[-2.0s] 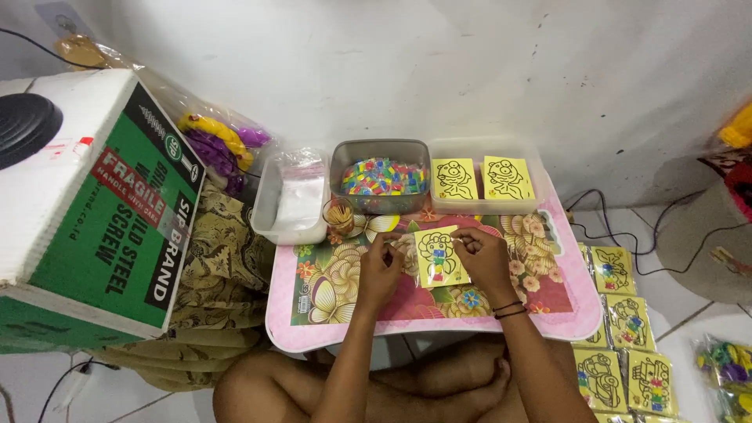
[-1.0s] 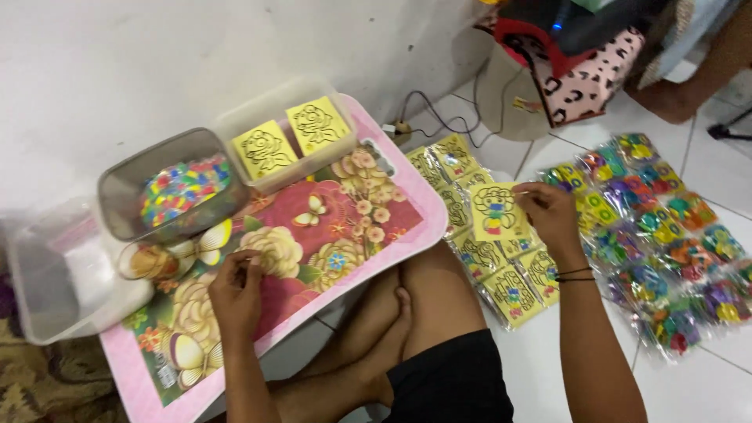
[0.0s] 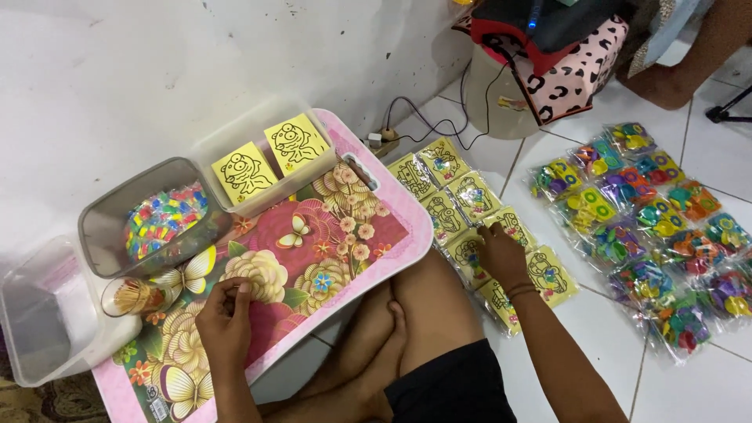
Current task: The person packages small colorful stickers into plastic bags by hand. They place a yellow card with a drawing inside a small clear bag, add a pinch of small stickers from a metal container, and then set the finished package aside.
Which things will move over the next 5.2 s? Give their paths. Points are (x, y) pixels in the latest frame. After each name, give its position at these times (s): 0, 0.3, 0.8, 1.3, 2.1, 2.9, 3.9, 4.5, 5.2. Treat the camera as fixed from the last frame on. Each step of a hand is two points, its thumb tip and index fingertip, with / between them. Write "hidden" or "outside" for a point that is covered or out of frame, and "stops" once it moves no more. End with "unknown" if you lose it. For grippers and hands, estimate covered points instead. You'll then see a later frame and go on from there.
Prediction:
bagged yellow flower card with colorful pieces: (470, 255) (467, 248) (463, 251) (449, 268) stops
small clear plastic bag: hidden hidden hidden hidden hidden (74, 304) (226, 261) (242, 274) (243, 279)
left hand: (246, 287)/(247, 282) (246, 288)/(247, 283) (244, 291)/(247, 285) (242, 304)/(246, 298) (26, 324)/(21, 318) (64, 308)/(47, 305) (214, 289)/(221, 274) (233, 276)/(229, 261) (232, 279)/(228, 273)
right hand: (478, 243)/(482, 230) (457, 263)/(462, 239) (456, 258)/(466, 235) (348, 222)/(346, 202) (242, 264)/(261, 270) (245, 257)/(253, 269) (255, 220)/(239, 242) (249, 247)/(247, 248) (250, 237)/(248, 238)

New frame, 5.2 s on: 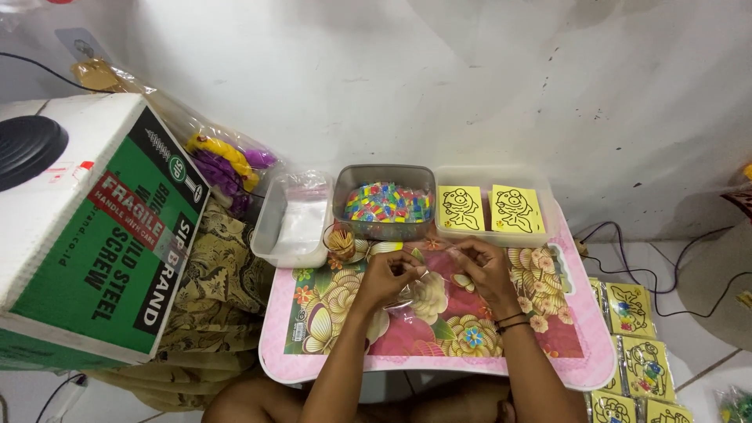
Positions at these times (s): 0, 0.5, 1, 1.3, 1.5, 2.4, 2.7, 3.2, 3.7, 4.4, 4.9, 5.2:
right hand: (454, 253)/(451, 252) (453, 255)/(449, 262) (455, 253)/(443, 265) (455, 252)/(456, 268) (459, 248)/(460, 270) (452, 252)/(447, 273) (467, 245)/(458, 267) (488, 228)/(477, 251) (492, 213)/(510, 199) (526, 198)/(527, 190) (514, 201)/(506, 202) (509, 220)/(496, 186)

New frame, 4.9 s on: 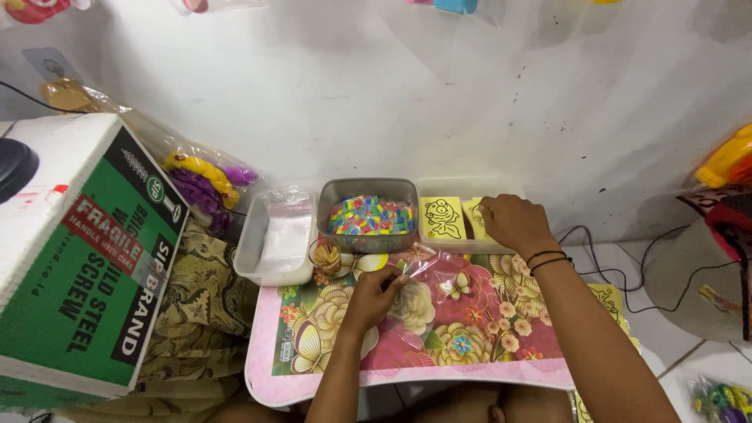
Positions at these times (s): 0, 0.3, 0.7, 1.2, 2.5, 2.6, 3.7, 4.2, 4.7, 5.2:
small clear plastic bag: (425, 290) (427, 287) (426, 287) (424, 288) (419, 306) (419, 307) (420, 306) (420, 304) (427, 276) (429, 279)
yellow card with fish drawing: (482, 217) (484, 216) (482, 215) (500, 206) (449, 279) (447, 282) (433, 289) (424, 302) (434, 272) (416, 281)
left hand: (403, 279)/(406, 285) (403, 279)/(406, 283) (404, 277)/(407, 281) (406, 282)/(406, 285) (410, 293)/(408, 286) (409, 292)/(407, 286) (406, 288)/(408, 284) (405, 287)/(407, 283) (405, 279)/(403, 287) (400, 280)/(401, 281)
right hand: (492, 210)/(485, 211) (489, 229)/(475, 196) (488, 232)/(471, 195) (531, 191)/(531, 183) (471, 262)/(472, 247) (467, 263)/(468, 248) (458, 271)/(453, 263) (449, 286)/(446, 274) (470, 266)/(466, 257) (454, 283)/(452, 272)

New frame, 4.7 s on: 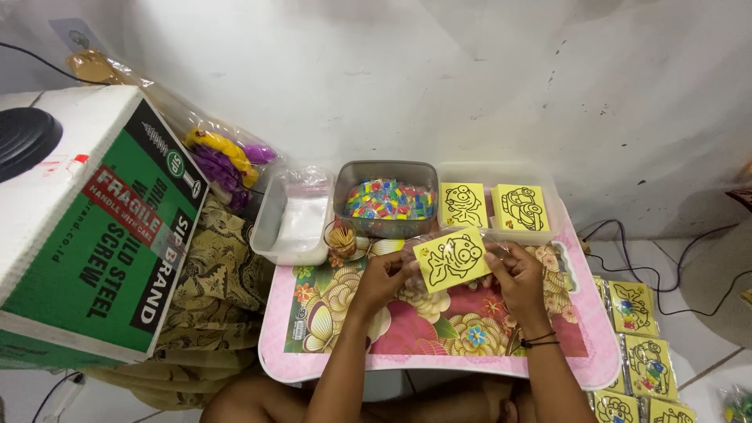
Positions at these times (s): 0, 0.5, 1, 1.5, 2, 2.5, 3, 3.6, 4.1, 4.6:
small clear plastic bag: (444, 263) (446, 266) (450, 266) (454, 267) (455, 278) (430, 267) (423, 271) (424, 263) (425, 263) (435, 257)
yellow card with fish drawing: (451, 260) (433, 268) (425, 265) (424, 266) (431, 277) (509, 260) (505, 255) (501, 261) stops
left hand: (421, 265)/(419, 273) (416, 266)/(417, 267) (397, 253)/(410, 251) (398, 253)/(412, 253) (407, 261)/(418, 265) (401, 249)/(415, 253) (392, 245)/(402, 248) (404, 253)/(396, 248) stops
right hand: (490, 256)/(486, 246) (472, 273)/(470, 261) (504, 257)/(477, 257) (502, 273)/(478, 264) (458, 295)/(465, 280) (544, 242)/(545, 233) (507, 256)/(549, 222) (510, 255)/(519, 232) (508, 257)/(515, 236) (507, 256)/(513, 237)

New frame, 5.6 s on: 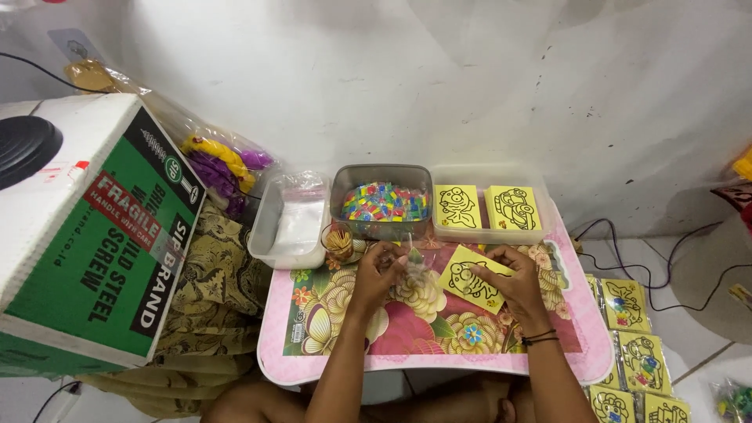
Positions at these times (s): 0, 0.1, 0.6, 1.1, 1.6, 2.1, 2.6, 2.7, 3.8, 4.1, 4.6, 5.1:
small clear plastic bag: (412, 269) (413, 272) (416, 276) (435, 266) (440, 260) (447, 258) (445, 264) (441, 265) (449, 260) (451, 263) (455, 267) (450, 272)
yellow card with fish drawing: (476, 278) (476, 278) (472, 283) (460, 264) (435, 258) (434, 257) (425, 264) (421, 264) (416, 259) (419, 262) (420, 266) (426, 270)
left hand: (404, 259)/(402, 256) (400, 254)/(401, 254) (401, 256)/(404, 255) (415, 266)/(416, 259) (417, 267)/(413, 255) (417, 267)/(409, 254) (415, 273)/(412, 252) (414, 272)/(410, 250) (399, 259)/(405, 248) (401, 260)/(406, 245) (404, 261)/(408, 248) (409, 265)/(416, 257)
right hand: (473, 270)/(483, 262) (477, 267)/(486, 260) (468, 276)/(479, 256) (478, 261)/(480, 242) (480, 265)/(489, 234) (477, 270)/(485, 231) (471, 276)/(468, 238) (470, 280)/(464, 240) (499, 248)/(494, 235) (475, 267)/(474, 257) (476, 270)/(476, 262) (472, 277)/(465, 264)

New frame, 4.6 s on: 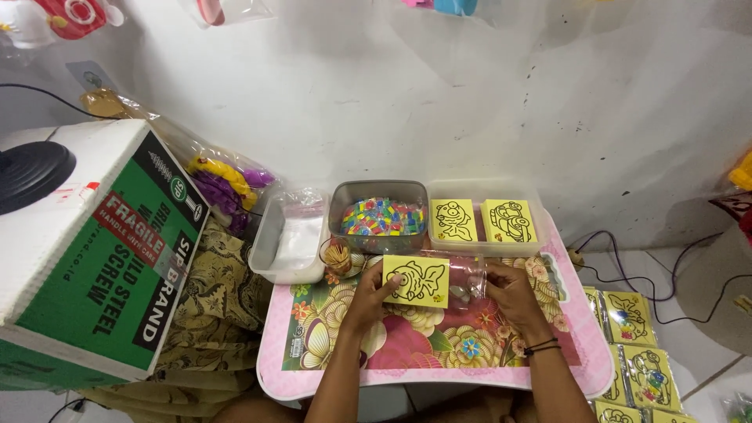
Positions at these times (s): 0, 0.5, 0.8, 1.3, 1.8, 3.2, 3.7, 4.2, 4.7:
small clear plastic bag: (450, 281) (445, 286) (443, 286) (443, 286) (443, 285) (433, 277) (427, 292) (409, 284) (425, 286)
right hand: (471, 284)/(470, 276) (466, 291)/(460, 278) (466, 293)/(460, 285) (465, 286)/(458, 266) (466, 285)/(460, 268) (498, 265)/(496, 284) (395, 226)/(393, 226) (359, 224)/(350, 218) (390, 212)/(397, 211)

